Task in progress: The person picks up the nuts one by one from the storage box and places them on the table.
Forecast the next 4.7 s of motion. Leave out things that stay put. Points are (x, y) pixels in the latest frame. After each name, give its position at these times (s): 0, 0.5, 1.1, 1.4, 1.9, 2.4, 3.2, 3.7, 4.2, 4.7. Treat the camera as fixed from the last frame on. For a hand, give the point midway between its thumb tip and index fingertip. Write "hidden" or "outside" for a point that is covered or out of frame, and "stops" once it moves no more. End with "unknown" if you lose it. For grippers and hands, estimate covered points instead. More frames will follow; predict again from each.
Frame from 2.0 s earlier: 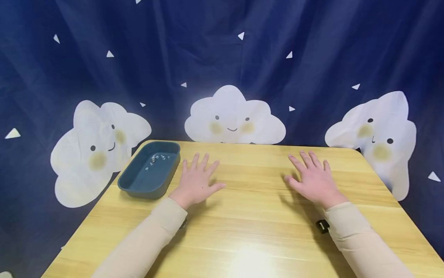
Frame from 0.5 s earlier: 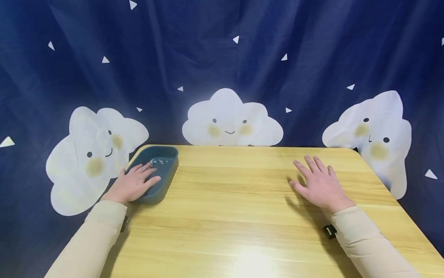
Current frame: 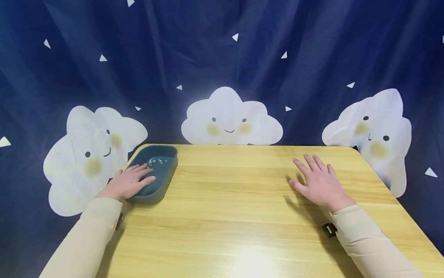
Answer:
dark teal plastic storage box: (148, 174) (152, 173) (171, 174) (184, 176) (205, 180) (215, 181) (250, 203) (256, 201) stops
left hand: (151, 175) (150, 175) (166, 182) (179, 189) (198, 203) (206, 217) (226, 238) (238, 239) stops

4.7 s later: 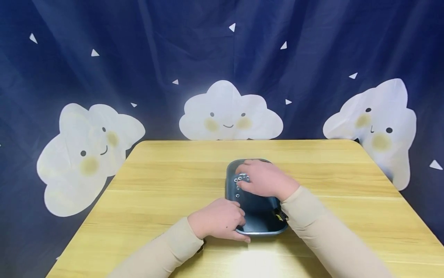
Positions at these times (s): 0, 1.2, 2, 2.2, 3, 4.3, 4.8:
small silver nut: (237, 195) (237, 195) (237, 195) (237, 196) (239, 189) (276, 166) (281, 169)
right hand: (237, 180) (237, 197) (236, 199) (237, 200) (242, 190) (279, 167) (283, 169)

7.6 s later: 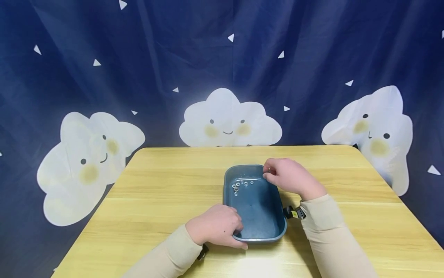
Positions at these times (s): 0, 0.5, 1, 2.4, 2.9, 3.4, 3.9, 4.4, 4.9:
small silver nut: (236, 194) (236, 194) (236, 194) (238, 196) (239, 196) (239, 198) (240, 194) (244, 188) (260, 181)
right hand: (264, 175) (249, 181) (238, 188) (240, 199) (241, 201) (241, 202) (242, 196) (245, 189) (262, 183)

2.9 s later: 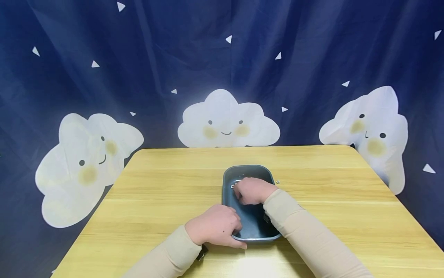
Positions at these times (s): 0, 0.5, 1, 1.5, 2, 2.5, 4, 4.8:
small silver nut: (237, 196) (238, 198) (239, 194) (242, 188) (259, 181) (273, 176) (281, 182) (281, 182)
right hand: (239, 201) (240, 202) (241, 196) (244, 189) (261, 183) (276, 177) (281, 183) (279, 175)

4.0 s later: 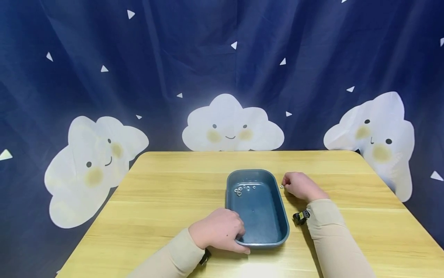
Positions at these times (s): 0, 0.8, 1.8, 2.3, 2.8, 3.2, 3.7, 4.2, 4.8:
right hand: (285, 187) (283, 180) (265, 180) (254, 185) (244, 188) (245, 192) (246, 194) (249, 197) (248, 200)

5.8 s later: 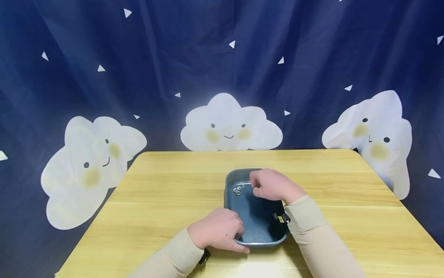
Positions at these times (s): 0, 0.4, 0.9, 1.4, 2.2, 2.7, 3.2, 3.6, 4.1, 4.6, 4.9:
small silver nut: (253, 188) (261, 185) (268, 182) (276, 180) (287, 179) (287, 181) stops
right hand: (255, 190) (261, 186) (269, 184) (277, 181) (288, 179) (289, 181) (289, 183) stops

